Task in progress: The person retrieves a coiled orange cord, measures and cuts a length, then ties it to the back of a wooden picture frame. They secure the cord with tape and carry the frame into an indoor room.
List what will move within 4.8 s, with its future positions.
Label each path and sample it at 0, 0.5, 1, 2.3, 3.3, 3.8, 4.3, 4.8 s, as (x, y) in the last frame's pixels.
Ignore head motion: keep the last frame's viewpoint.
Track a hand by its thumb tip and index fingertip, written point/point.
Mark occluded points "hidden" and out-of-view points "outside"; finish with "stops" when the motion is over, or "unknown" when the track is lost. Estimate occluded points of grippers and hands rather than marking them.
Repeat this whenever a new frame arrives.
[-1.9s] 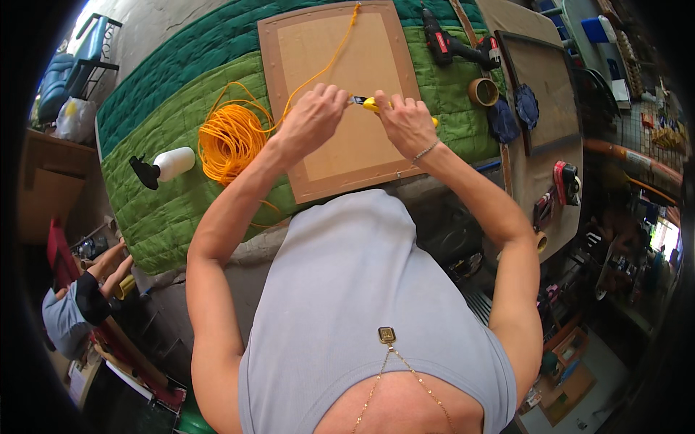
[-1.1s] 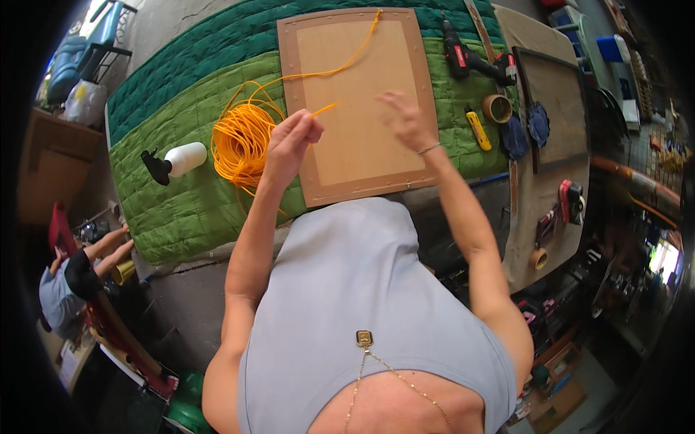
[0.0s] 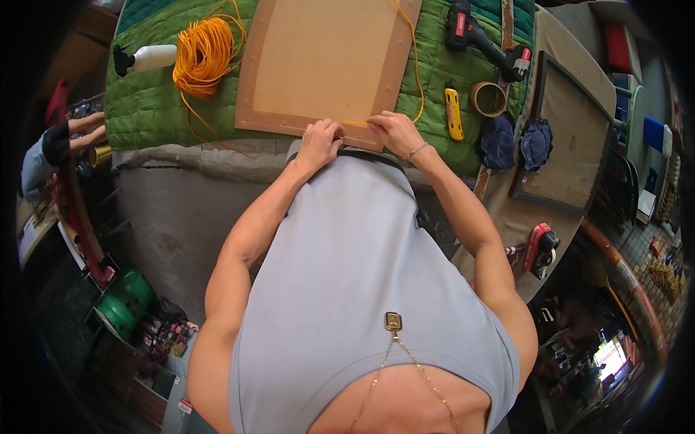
length of orange cord: (418, 76) (425, 74) (422, 66) (389, 19) (387, 43) (369, 91) (343, 77) (341, 70)
left hand: (340, 141)/(341, 133) (340, 141)/(337, 138) (340, 142)/(336, 137) (339, 142)/(337, 140) (344, 136)/(339, 132) (367, 105)/(379, 108) (337, 130)/(346, 125) (343, 137)/(340, 130)
right hand: (373, 126)/(372, 124) (360, 129)/(355, 128) (349, 137)/(347, 134) (393, 40)/(430, 13) (394, 53)/(412, 33) (343, 137)/(346, 135) (346, 140)/(349, 135) (363, 137)/(365, 135)

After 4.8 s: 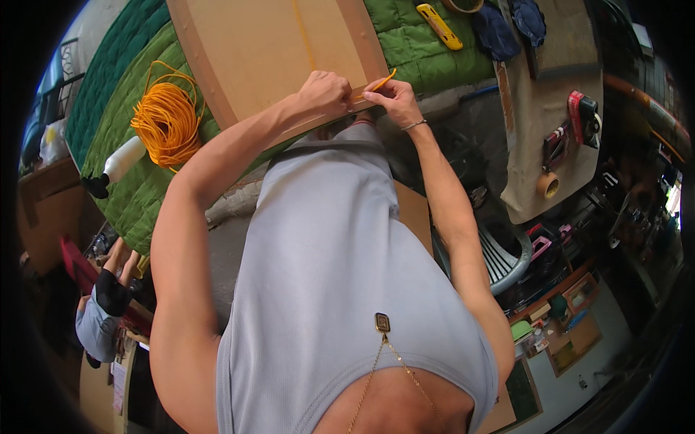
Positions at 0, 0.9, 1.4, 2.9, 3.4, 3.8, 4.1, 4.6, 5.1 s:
length of orange cord: (306, 43) (303, 38) (302, 36) (296, 4) (295, 17) (300, 19) (305, 21) (308, 28) (309, 28)
left hand: (348, 107)/(341, 102) (339, 106)/(338, 101) (340, 109)/(343, 104) (343, 102)/(341, 100) (332, 102)/(327, 101) (336, 102)/(342, 102) (339, 106)/(344, 103) (339, 101)/(342, 98) (338, 99)/(342, 97)
right hand: (368, 95)/(368, 93) (351, 90)/(347, 82) (351, 95)/(346, 89) (367, 88)/(359, 90) (357, 100)/(355, 97) (356, 102)/(356, 100) (352, 107)/(354, 104) (351, 104)/(352, 103) (352, 102)/(349, 98)

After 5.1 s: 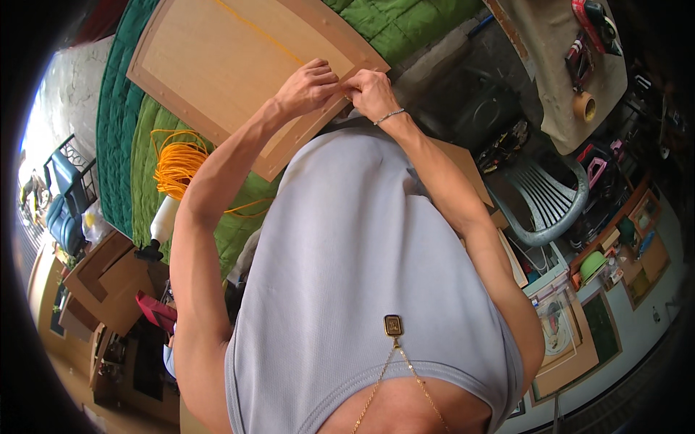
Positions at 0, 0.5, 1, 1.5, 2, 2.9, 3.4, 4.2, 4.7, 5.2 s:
length of orange cord: (271, 39) (275, 42) (279, 51) (259, 34) outside (290, 8) (294, 37) (277, 33) (265, 29) (266, 22)
left hand: (333, 91)/(336, 88) (330, 91)/(333, 89) (335, 98)/(330, 87) (300, 80)/(295, 80) (308, 73)/(302, 75) (304, 70)/(298, 71) (318, 88)/(313, 89) (331, 83)/(334, 82) (326, 81)/(325, 81) (331, 83)/(332, 82)
right hand: (350, 88)/(345, 85) (349, 89)/(340, 70) (345, 93)/(354, 56) (283, 44)/(288, 29) outside outside (341, 90)/(340, 85) (346, 88)/(354, 74) (341, 85)/(356, 65) (344, 83)/(355, 65)

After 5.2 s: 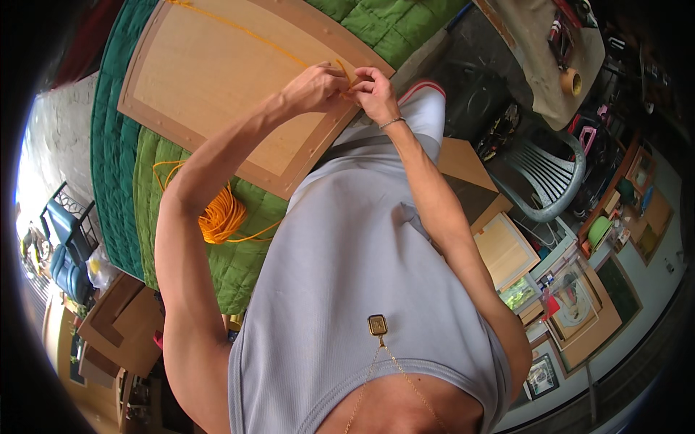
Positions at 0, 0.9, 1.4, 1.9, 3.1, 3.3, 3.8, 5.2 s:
left hand: (338, 93)/(339, 92) (337, 93)/(339, 88) (334, 90)/(336, 84) (334, 88)/(337, 85) (331, 85)/(333, 82) (328, 85)/(327, 84) (320, 81)/(319, 79) (321, 85)/(325, 79)
right hand: (348, 93)/(356, 73) (354, 89)/(356, 89) (350, 91)/(350, 90) (350, 88)/(345, 77) (342, 86)/(346, 86) (341, 85)/(345, 86) (339, 86)/(342, 88) (341, 83)/(334, 83)

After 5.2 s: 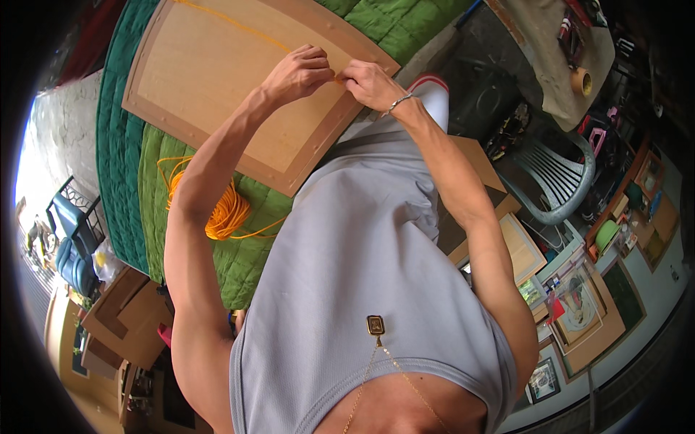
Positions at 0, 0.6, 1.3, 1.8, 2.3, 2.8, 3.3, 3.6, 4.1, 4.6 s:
length of orange cord: (258, 34) (258, 34) (271, 41) (293, 6) (292, 2) (272, 24) (253, 43) (251, 38) stops
left hand: (326, 81)/(329, 75) (321, 79)/(333, 70) (321, 82)/(321, 91) (328, 80)/(325, 90) (329, 73)/(329, 83) (318, 73)/(317, 87) (314, 80)/(312, 83) (317, 80)/(322, 80) (328, 80)/(329, 77) (333, 78)/(330, 71)
right hand: (347, 79)/(339, 79) (344, 77)/(334, 66) (311, 70)/(317, 73) (287, 2)/outside (286, 0)/outside (337, 86)/(338, 80) (340, 81)/(340, 50) (336, 85)/(347, 49) (337, 76)/(341, 61) (340, 65)/(344, 66)

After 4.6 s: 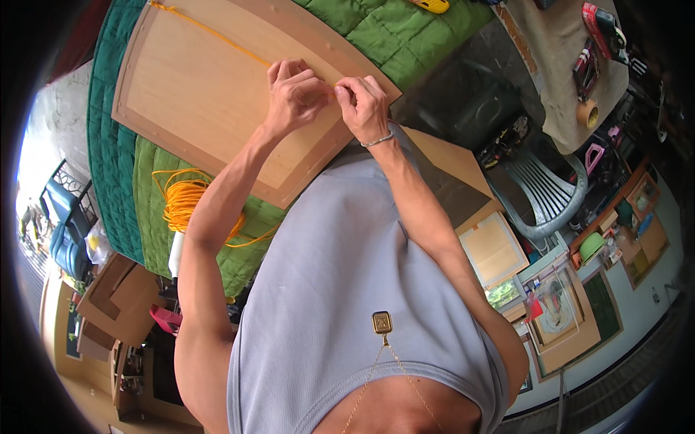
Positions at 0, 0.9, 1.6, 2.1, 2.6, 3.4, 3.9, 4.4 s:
length of orange cord: (241, 50) (252, 47) (252, 46) (250, 50) (248, 47) (265, 36) (243, 63) (213, 75)
left hand: (330, 99)/(327, 91) (321, 95)/(325, 93) (316, 101)/(315, 97) (315, 97)/(319, 94) (332, 110)/(318, 85) (330, 104)/(327, 87) (284, 105)/(282, 104) (270, 120)/(262, 117)
right hand: (338, 87)/(342, 87) (336, 96)/(336, 90) (331, 96)/(332, 77) (334, 104)/(333, 77) (334, 103)/(331, 87) (330, 96)/(321, 71) (553, 29)/(565, 24) (610, 55)/(616, 43)

